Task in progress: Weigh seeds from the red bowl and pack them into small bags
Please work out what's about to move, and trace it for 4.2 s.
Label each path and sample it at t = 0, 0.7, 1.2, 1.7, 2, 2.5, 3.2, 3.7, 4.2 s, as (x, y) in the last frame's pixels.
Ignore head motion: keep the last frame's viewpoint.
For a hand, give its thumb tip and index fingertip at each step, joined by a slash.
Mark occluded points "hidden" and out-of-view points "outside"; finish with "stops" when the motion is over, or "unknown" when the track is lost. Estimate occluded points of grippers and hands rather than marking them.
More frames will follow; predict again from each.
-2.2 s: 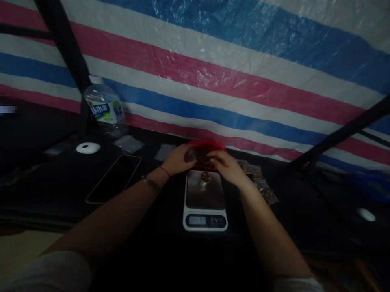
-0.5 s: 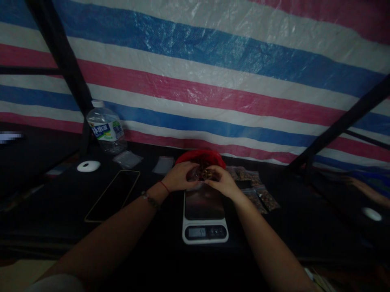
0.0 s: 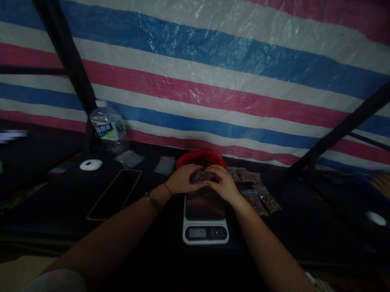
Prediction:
small clear plastic cup: (207, 175) (209, 178) (204, 188) (204, 188) (204, 188) (204, 188) (203, 188) (193, 167) (191, 166)
small clear zip bag with seeds: (196, 177) (184, 165) (182, 163) (181, 161) (181, 160) (184, 163) (196, 186) hidden hidden
left hand: (203, 186)/(205, 170) (189, 162)/(191, 155) unknown
right hand: (206, 181)/(205, 172) (209, 185)/(204, 173) (206, 170)/(200, 167) (196, 168)/(190, 167) (200, 172)/(195, 167) (200, 170)/(196, 170) (198, 175)/(194, 168) (200, 169)/(196, 169) (196, 163)/(193, 161)

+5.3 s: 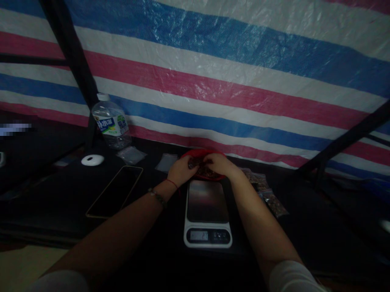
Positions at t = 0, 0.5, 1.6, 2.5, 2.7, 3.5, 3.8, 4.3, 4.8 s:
right hand: (207, 165)/(202, 164) (207, 174)/(204, 171) (205, 164)/(200, 163) (203, 157)/(194, 156) (205, 161)/(196, 160) (203, 159)/(199, 157) (198, 162)/(193, 160) (204, 157)/(195, 155) (196, 164)/(193, 157)

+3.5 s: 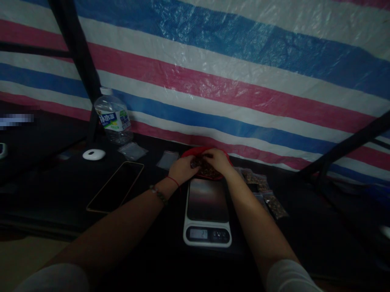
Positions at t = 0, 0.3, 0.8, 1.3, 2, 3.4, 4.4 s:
small clear plastic cup: (196, 162) (195, 163) (196, 162) (196, 161) (196, 159) (207, 189) (206, 190)
left hand: (199, 167)/(196, 161) (201, 167)/(196, 162) (199, 166)/(196, 160) (198, 165)/(197, 159) (197, 164)/(196, 159) (196, 167)/(195, 150) (198, 170)/(200, 155)
right hand: (205, 157)/(200, 155) (199, 160)/(194, 158) (205, 155)/(197, 154) (198, 163)/(195, 155) (199, 163)/(195, 155) (205, 199)/(202, 187) (197, 168)/(197, 167)

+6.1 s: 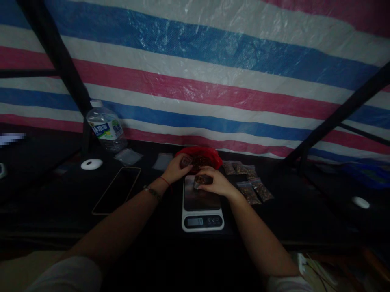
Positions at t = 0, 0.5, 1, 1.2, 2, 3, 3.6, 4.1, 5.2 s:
small clear plastic cup: (200, 180) (207, 168) (202, 170) (202, 168) (205, 166) (206, 165) (200, 183) stops
small clear zip bag with seeds: (185, 161) (194, 172) (193, 173) (192, 171) (193, 169) (192, 167) (181, 158) (189, 159) (195, 167)
left hand: (191, 166)/(190, 159) (200, 180)/(200, 169) (200, 179)/(199, 168) (200, 178)/(199, 166) (198, 174)/(200, 160) (196, 173)/(197, 155) (187, 159)/(181, 148) (192, 163)/(182, 144) (190, 162)/(190, 162)
right hand: (198, 187)/(195, 178) (202, 176)/(205, 163) (202, 175)/(200, 165) (204, 173)/(202, 161) (204, 172)/(206, 159) (208, 173)/(208, 155) (203, 171)/(199, 161) (197, 152)/(193, 154) (202, 164)/(201, 164)

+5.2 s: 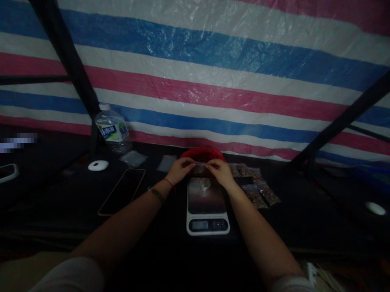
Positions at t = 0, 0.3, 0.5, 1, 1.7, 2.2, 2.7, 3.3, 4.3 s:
small clear zip bag with seeds: (200, 170) (202, 170) (202, 170) (202, 172) (201, 170) (227, 158) (245, 196) hidden (252, 187)
small empty clear zip bag: hidden hidden hidden hidden hidden hidden hidden (172, 161) (205, 163)
left hand: (195, 164)/(195, 164) (195, 164)/(195, 165) (197, 167)/(197, 166) (199, 170)/(200, 169) (198, 165)/(199, 165) (186, 156)/(186, 157) (172, 150)/(173, 154) (175, 164)/(175, 164) (199, 168)/(203, 168)
right hand: (207, 166)/(206, 166) (207, 165)/(206, 167) (206, 167)/(205, 168) (204, 169)/(203, 170) (206, 165)/(205, 167) (236, 151)/(234, 152) (248, 188)/(247, 178) (233, 177)/(233, 167) (212, 166)/(210, 170)

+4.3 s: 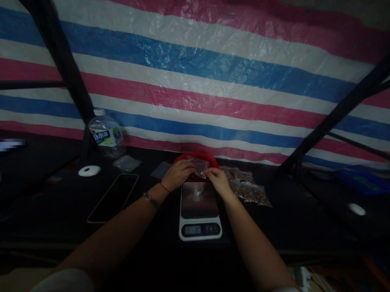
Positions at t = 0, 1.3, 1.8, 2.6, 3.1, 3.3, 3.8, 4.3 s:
small empty clear zip bag: (199, 168) (200, 172) (197, 169) (195, 167) (191, 179) (187, 169) (180, 170) (191, 188)
left hand: (192, 172)/(196, 173) (196, 176)/(197, 179) (192, 173)/(191, 176) (197, 181)/(200, 177) (197, 185)/(200, 170) (191, 175)/(193, 161) (184, 177)/(187, 166) (195, 195)/(205, 183)
right hand: (205, 171)/(204, 175) (197, 178)/(197, 180) (204, 176)/(203, 181) (201, 177)/(196, 168) (198, 179)/(193, 174) (214, 172)/(203, 167) (198, 171)/(192, 167) (189, 173)/(183, 174)

